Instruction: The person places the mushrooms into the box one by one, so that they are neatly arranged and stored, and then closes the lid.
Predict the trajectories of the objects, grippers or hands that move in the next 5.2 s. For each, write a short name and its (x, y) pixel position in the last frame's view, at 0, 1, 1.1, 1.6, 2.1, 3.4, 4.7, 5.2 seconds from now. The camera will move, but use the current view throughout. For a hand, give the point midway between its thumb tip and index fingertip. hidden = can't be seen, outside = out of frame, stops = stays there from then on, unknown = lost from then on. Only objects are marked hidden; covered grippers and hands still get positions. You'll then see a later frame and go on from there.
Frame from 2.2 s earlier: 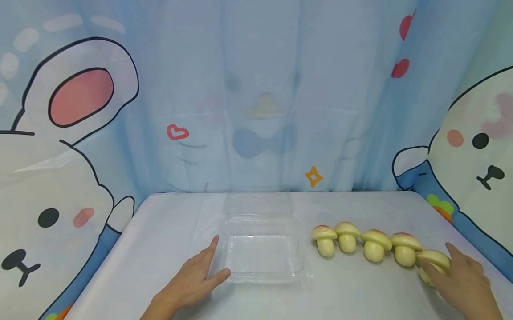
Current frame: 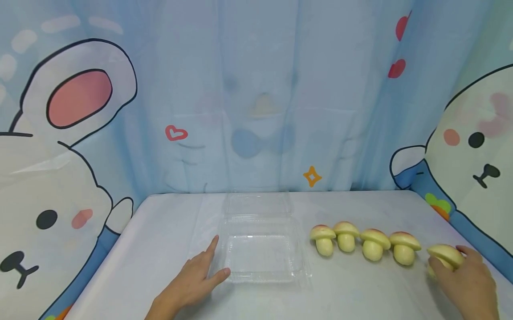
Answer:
yellow toy mushroom with reddish cap: (442, 260) (432, 242) (429, 241) (406, 233) (379, 226) (334, 216) (291, 211) (274, 214)
right hand: (458, 255) (445, 233) (442, 231) (416, 223) (389, 217) (346, 208) (303, 205) (287, 208)

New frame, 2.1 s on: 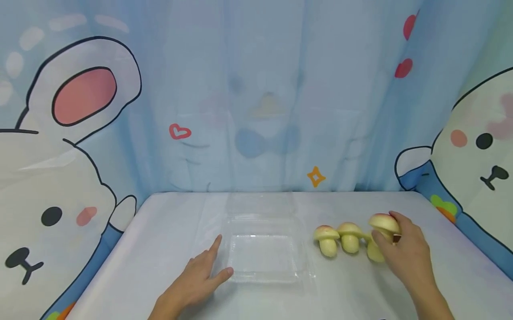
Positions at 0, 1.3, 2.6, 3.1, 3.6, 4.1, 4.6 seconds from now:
yellow toy mushroom with reddish cap: (384, 228) (339, 216) (295, 211) (278, 214) (260, 223) (249, 230) (241, 233)
right hand: (394, 219) (350, 208) (306, 205) (291, 208) (273, 218) (262, 225) (255, 228)

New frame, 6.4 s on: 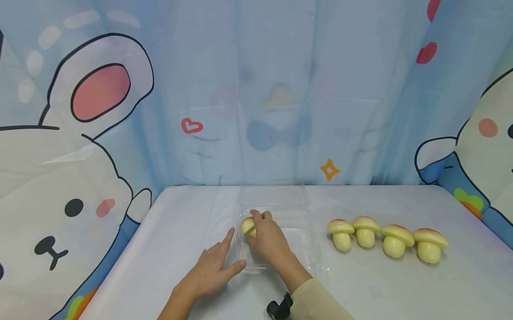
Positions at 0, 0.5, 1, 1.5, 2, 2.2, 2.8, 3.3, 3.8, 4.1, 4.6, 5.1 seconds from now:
right hand: (265, 222) (269, 216) (278, 207) (289, 203) (303, 198) (311, 196) (328, 194) (349, 190) (371, 189) (387, 190) (414, 197) (429, 204)

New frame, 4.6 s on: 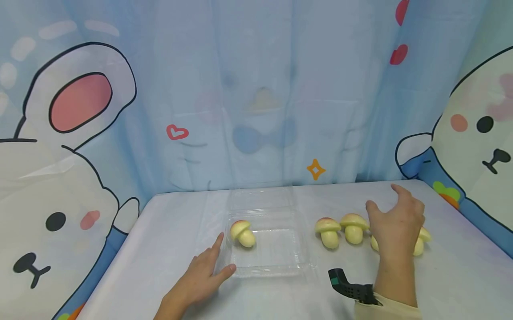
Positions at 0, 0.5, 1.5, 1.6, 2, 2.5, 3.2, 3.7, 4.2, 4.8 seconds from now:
yellow toy mushroom with reddish cap: (417, 239) (417, 239) (417, 239) (417, 239) (417, 239) (412, 236) (412, 234) (417, 230) (411, 220) (407, 208)
right hand: (395, 192) (409, 198) (440, 220) (439, 225) (435, 231) (428, 234) (427, 232) (432, 228) (427, 217) (425, 205)

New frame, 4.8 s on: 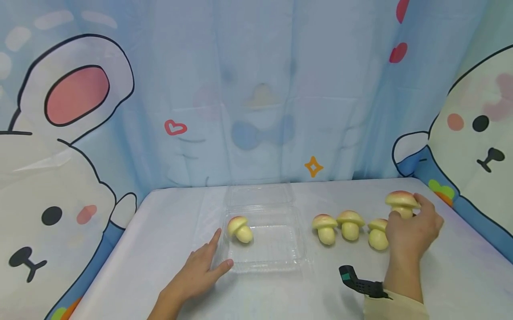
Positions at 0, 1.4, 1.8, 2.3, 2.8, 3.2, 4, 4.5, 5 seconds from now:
yellow toy mushroom with reddish cap: (402, 205) (359, 191) (342, 189) (326, 191) (304, 195) (295, 198) (281, 208) (272, 215) (268, 219)
right hand: (420, 203) (376, 189) (359, 188) (342, 189) (320, 192) (311, 195) (295, 203) (287, 210) (283, 215)

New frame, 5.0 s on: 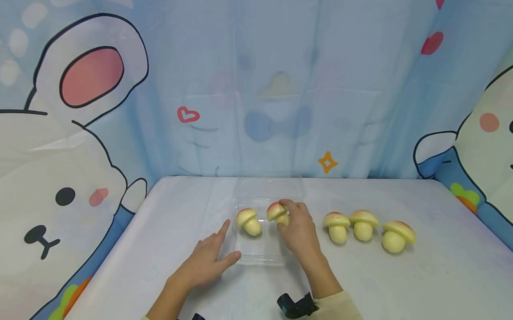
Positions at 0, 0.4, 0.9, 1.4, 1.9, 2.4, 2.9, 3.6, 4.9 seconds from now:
yellow toy mushroom with reddish cap: (278, 214) (276, 216) (274, 218) (272, 219) stops
right hand: (294, 211) (293, 213) (291, 215) (288, 216) (289, 218) (288, 217) (287, 217) (289, 214) (307, 191)

